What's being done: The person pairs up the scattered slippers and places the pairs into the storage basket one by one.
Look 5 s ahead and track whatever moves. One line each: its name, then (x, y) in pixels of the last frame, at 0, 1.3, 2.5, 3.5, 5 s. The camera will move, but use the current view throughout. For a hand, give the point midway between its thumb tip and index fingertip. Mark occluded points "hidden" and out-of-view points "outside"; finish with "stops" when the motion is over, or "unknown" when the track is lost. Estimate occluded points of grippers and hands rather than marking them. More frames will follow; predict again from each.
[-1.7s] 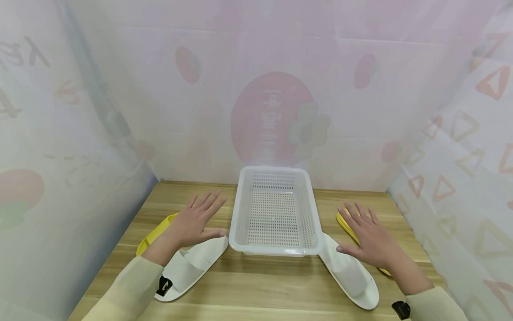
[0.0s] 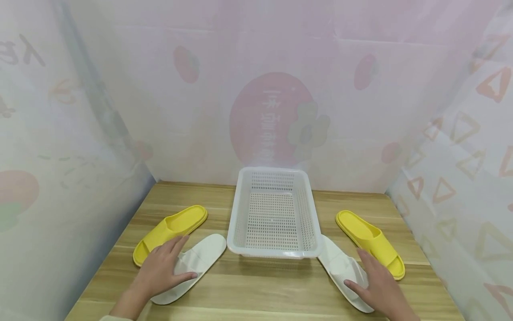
white slipper: (188, 267) (189, 266) (189, 265) (190, 252) (195, 230)
white slipper: (345, 271) (344, 271) (348, 268) (359, 254) (359, 226)
left hand: (187, 254) (180, 268) (179, 267) (177, 256) (180, 233)
right hand: (344, 265) (338, 274) (346, 272) (359, 262) (360, 232)

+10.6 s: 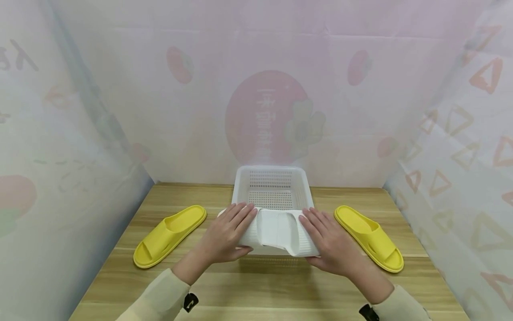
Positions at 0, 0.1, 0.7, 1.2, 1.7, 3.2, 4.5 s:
white slipper: (255, 228) (255, 228) (257, 229) (259, 229) (261, 230) (267, 234) (265, 239)
white slipper: (296, 232) (296, 232) (293, 232) (291, 233) (290, 234) (287, 235) (286, 242)
right hand: (296, 237) (296, 237) (293, 237) (291, 237) (290, 238) (285, 238) (284, 251)

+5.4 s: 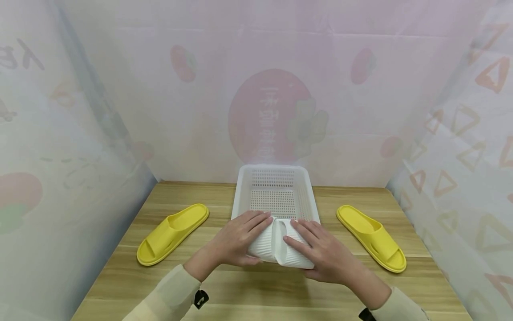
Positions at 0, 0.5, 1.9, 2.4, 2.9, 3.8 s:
white slipper: (268, 241) (267, 241) (274, 228) (279, 225) (282, 223) (279, 214)
white slipper: (288, 245) (287, 246) (297, 241) (301, 239) (302, 236) (299, 228)
left hand: (261, 240) (260, 240) (242, 230) (236, 228) (233, 226) unknown
right hand: (285, 254) (284, 254) (295, 248) (301, 246) (302, 244) (298, 234)

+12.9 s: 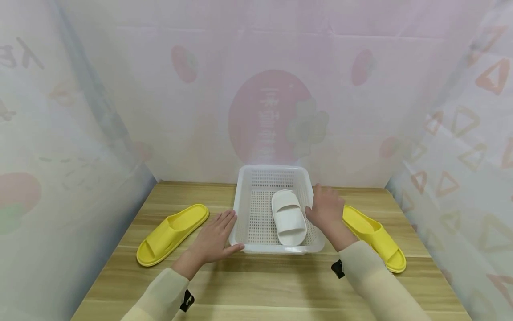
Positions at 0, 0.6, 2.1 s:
right hand: (305, 199) (321, 206) (358, 226)

